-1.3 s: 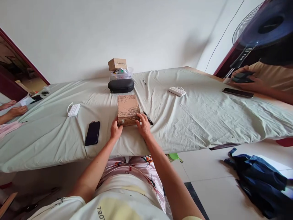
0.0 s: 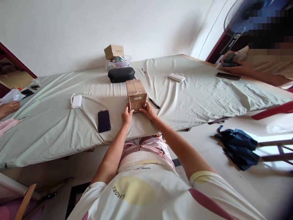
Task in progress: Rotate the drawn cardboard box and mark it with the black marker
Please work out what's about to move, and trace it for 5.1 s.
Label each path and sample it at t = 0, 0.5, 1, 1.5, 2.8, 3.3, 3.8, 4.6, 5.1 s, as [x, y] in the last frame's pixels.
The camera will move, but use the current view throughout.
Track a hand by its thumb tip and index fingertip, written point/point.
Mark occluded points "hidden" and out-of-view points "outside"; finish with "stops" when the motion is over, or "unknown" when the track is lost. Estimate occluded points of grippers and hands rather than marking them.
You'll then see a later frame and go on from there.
left hand: [132, 110]/[129, 103] [126, 110]/[125, 102] [126, 107]/[124, 104] [127, 107]/[120, 102] [130, 108]/[123, 102] [137, 110]/[128, 104] [135, 111]/[126, 102] [136, 111]/[127, 103] [134, 112]/[128, 104]
right hand: [138, 108]/[142, 105] [141, 108]/[147, 97] [147, 104]/[146, 101] [141, 109]/[142, 106] [144, 108]/[145, 99] [143, 107]/[146, 103] [143, 107]/[143, 106] [141, 110]/[143, 108] [141, 110]/[142, 108]

